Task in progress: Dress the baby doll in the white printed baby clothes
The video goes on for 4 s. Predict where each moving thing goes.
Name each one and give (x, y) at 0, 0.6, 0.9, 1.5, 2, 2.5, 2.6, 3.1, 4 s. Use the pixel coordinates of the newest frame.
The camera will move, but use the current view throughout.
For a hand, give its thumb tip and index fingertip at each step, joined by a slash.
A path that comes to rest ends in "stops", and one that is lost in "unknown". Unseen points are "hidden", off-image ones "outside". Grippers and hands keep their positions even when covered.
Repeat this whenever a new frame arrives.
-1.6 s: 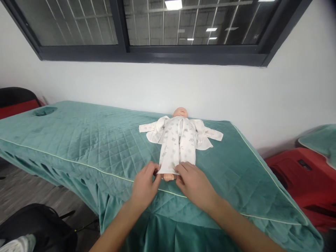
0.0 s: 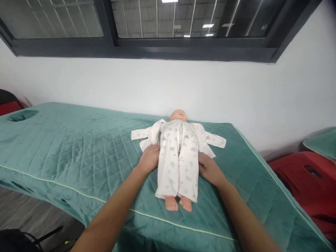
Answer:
white printed baby shirt: (179, 134) (178, 136) (179, 136) (176, 137) (173, 136) (174, 136) (174, 136) (174, 137) (173, 138)
left hand: (162, 155)/(162, 158) (144, 146)/(142, 141) (146, 145)/(139, 142) (145, 145)/(143, 144) stops
right hand: (197, 163)/(191, 166) (210, 152)/(213, 152) (208, 155)/(211, 158) (189, 150)/(186, 149) (199, 163)/(196, 160) (189, 130)/(190, 126) (184, 127)/(185, 124) (179, 131)/(181, 123) (163, 125)/(166, 123)

